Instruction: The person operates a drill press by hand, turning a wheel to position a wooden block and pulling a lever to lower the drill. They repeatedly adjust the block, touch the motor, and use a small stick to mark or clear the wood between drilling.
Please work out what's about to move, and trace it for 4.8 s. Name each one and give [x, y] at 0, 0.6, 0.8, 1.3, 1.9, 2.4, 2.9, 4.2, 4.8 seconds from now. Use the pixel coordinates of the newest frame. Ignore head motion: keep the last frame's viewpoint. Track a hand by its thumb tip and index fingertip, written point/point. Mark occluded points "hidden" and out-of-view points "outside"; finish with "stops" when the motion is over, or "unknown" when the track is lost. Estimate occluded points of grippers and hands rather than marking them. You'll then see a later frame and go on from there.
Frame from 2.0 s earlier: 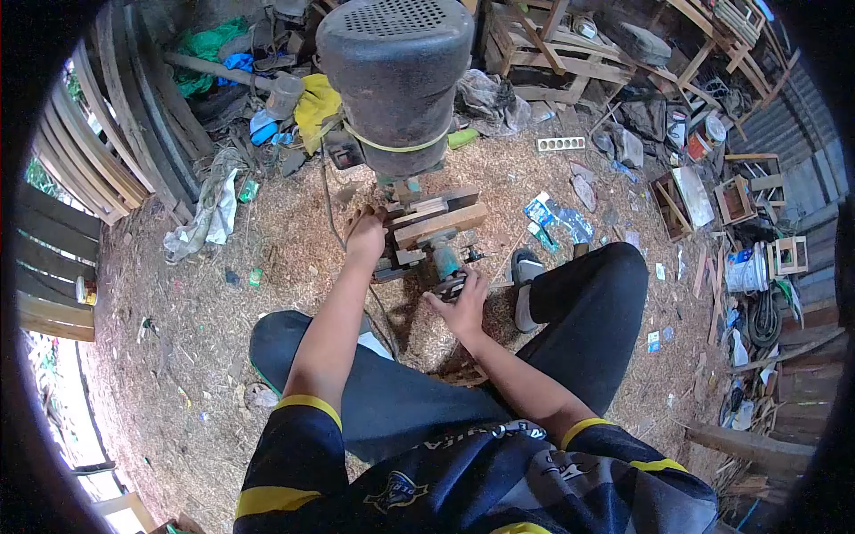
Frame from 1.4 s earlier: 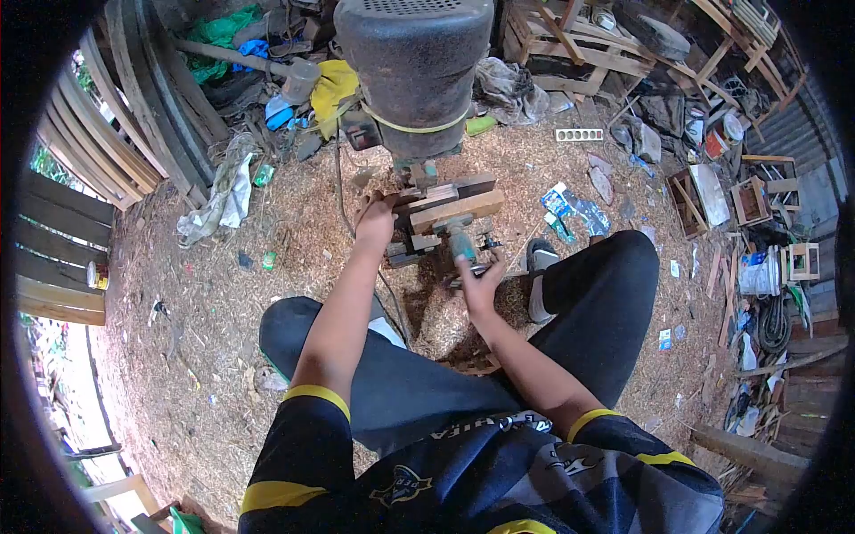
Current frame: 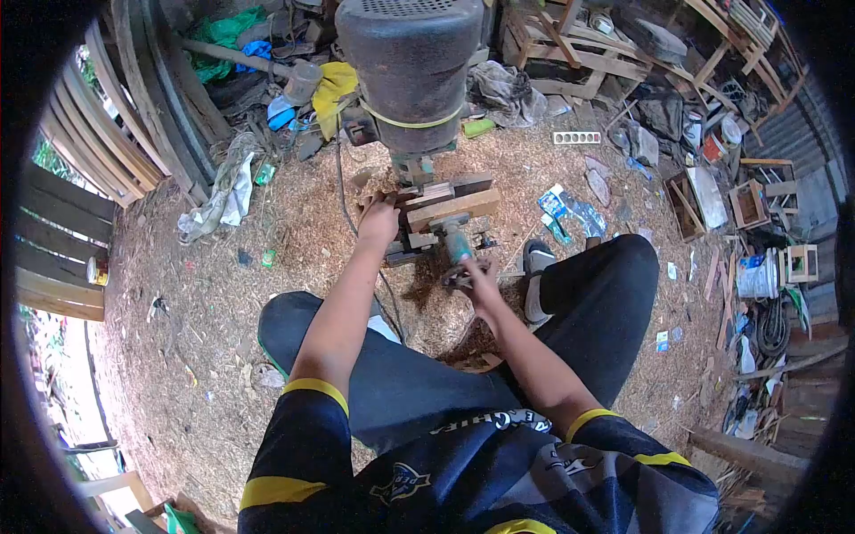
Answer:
left hand: [395, 213]/[391, 201] [434, 236]/[409, 236] [436, 242]/[458, 255] [425, 248]/[431, 262] [433, 250]/[437, 267] [427, 255]/[435, 270] [430, 259]/[443, 265] [430, 252]/[441, 255] [438, 242]/[425, 251]
right hand: [464, 257]/[474, 262] [474, 246]/[467, 259] [482, 243]/[461, 259] [484, 233]/[468, 250] [487, 229]/[484, 246] [481, 226]/[466, 248] [469, 238]/[461, 253] stops

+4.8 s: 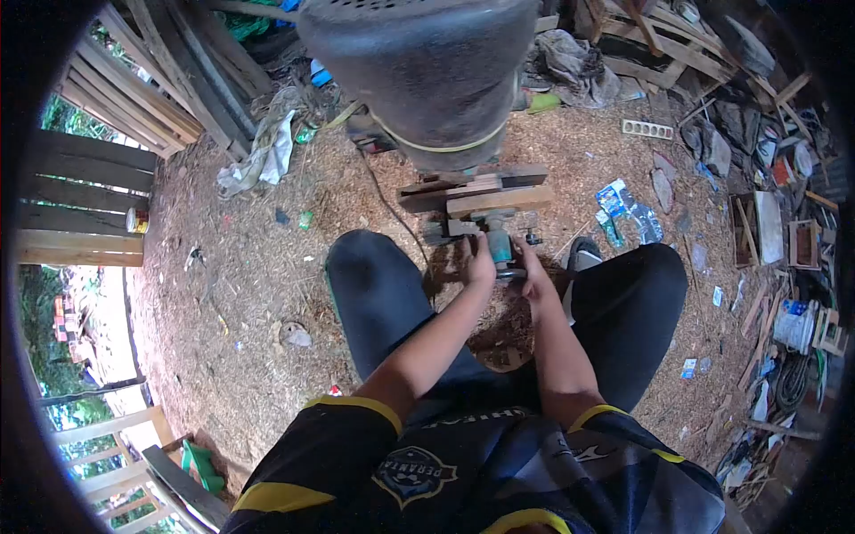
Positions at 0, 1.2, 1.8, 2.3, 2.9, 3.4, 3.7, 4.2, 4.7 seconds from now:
black metal handwheel: [508, 275] [508, 273] [504, 271] [501, 270] [500, 259] [505, 284] stops
left hand: [479, 235]/[465, 238] [481, 240]/[478, 243] [477, 248]/[473, 236] [477, 251]/[475, 246] [464, 233]/[459, 238] [508, 265]/[502, 253] [445, 273]/[448, 253] [516, 269]/[527, 246] [517, 210]/[516, 142]
right hand: [516, 235]/[499, 245] [521, 235]/[503, 248] [516, 236]/[504, 244] [512, 238]/[511, 246] [518, 229]/[509, 235] [522, 205]/[524, 204] outside unknown

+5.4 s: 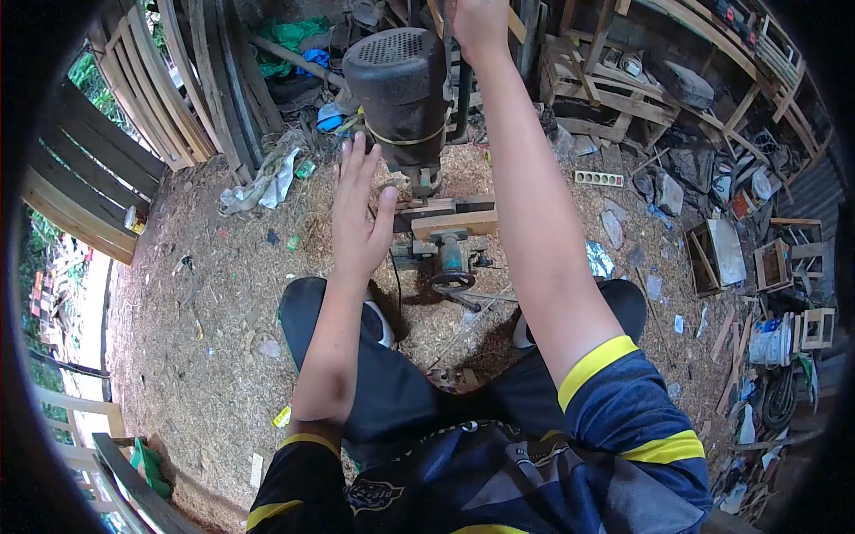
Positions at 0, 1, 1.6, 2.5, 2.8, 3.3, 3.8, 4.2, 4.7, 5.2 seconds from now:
green lever with black grip: [466, 33] [493, 54] [509, 97] [492, 78] [463, 55] [462, 6] [462, 6] [462, 6] [462, 6] outside
left hand: [390, 187]/[378, 145] [398, 152]/[380, 105] [396, 156]/[387, 106] [366, 164]/[362, 127] [350, 160]/[333, 132] [355, 139]/[312, 120] [359, 152]/[362, 138] [399, 186]/[402, 187] [411, 175]/[409, 145] [425, 165]/[419, 127]
right hand: outside/[453, 5] [464, 12]/[466, 42] [464, 56]/[465, 74] [451, 137]/[474, 104] [464, 51]/[465, 58] [500, 136]/[482, 144] [496, 141]/[479, 148] [483, 136]/[472, 141] [484, 75]/[476, 73] outside

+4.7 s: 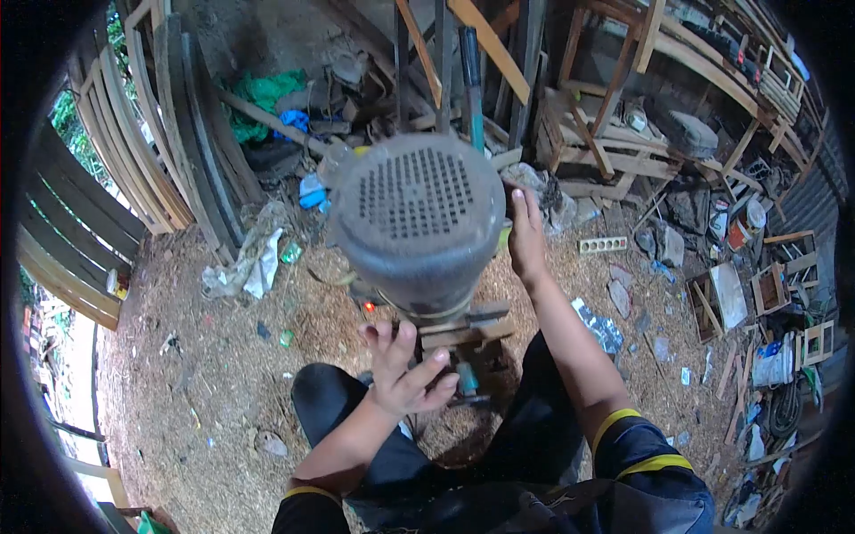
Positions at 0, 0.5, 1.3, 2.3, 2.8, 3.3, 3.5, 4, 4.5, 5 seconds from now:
green lever with black grip: [470, 64] [470, 58] [491, 108] [544, 258] [542, 388] [554, 347] [560, 344] [502, 387] [496, 383] [528, 199]
left hand: [450, 376]/[450, 350] [461, 347]/[458, 316] [435, 375]/[398, 344] [434, 364]/[409, 342] [427, 345]/[420, 300] [374, 363]/[369, 325] [390, 389]/[385, 347] [370, 419]/[363, 347] [393, 403]/[377, 355] [381, 429]/[340, 391]
right hand: [516, 192]/[502, 183] [471, 12]/[459, 32] [523, 65]/[487, 91] [576, 319]/[565, 336] [585, 449]/[554, 434] [537, 416]/[516, 342] [506, 382]/[515, 375] [488, 410]/[500, 392] [484, 407]/[501, 389] [595, 278]/[516, 247]

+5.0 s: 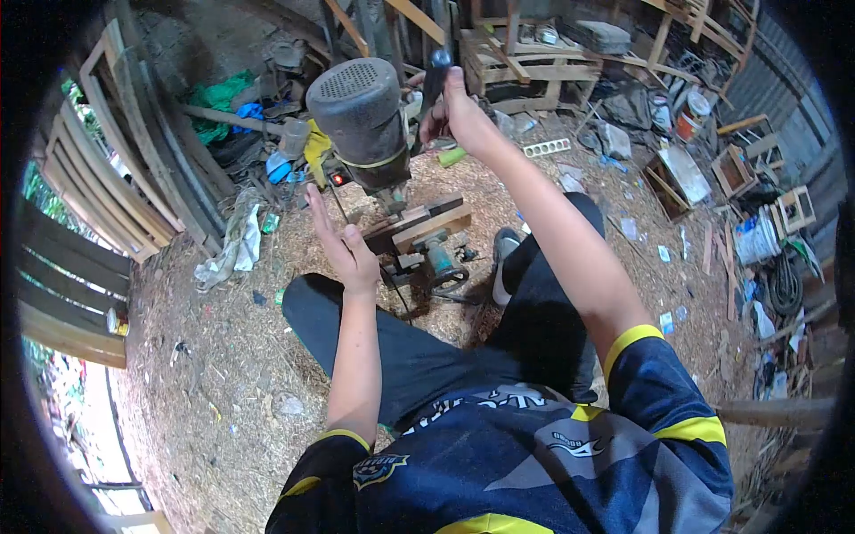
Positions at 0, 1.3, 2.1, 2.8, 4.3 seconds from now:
green lever with black grip: [434, 83] [406, 111] hidden hidden hidden
left hand: [345, 223]/[312, 193] [324, 184]/[299, 173] [303, 215]/[320, 201] [278, 248]/[303, 241] [283, 247]/[305, 241]
right hand: [450, 68]/[412, 85] [414, 105]/[413, 104] [465, 302]/[470, 297] [455, 296]/[453, 298] [468, 309]/[474, 300]

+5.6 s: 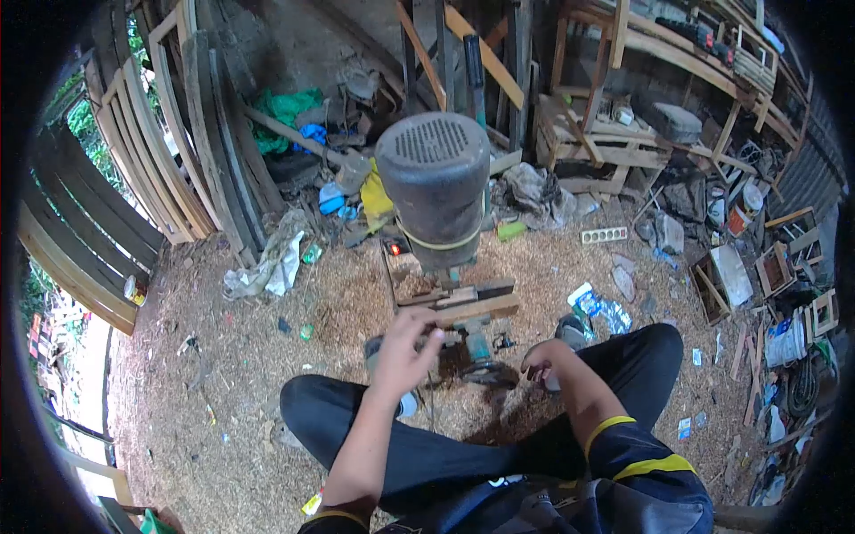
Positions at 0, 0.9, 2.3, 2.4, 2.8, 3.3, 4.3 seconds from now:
green lever with black grip: [474, 64] [494, 67] [524, 141] [524, 140] [529, 152] [544, 168] [554, 245]
left hand: [437, 332]/[436, 322] [475, 376]/[477, 350] [450, 268]/[423, 218] [453, 260]/[425, 211] [444, 256]/[432, 200] [444, 256]/[435, 201] [440, 268]/[427, 215]
right hand: [520, 375]/[525, 382] [487, 30]/[477, 52] [510, 93]/[508, 117] [514, 93]/[513, 119] [527, 106]/[524, 134] [535, 137]/[526, 155] [565, 258]/[551, 257]

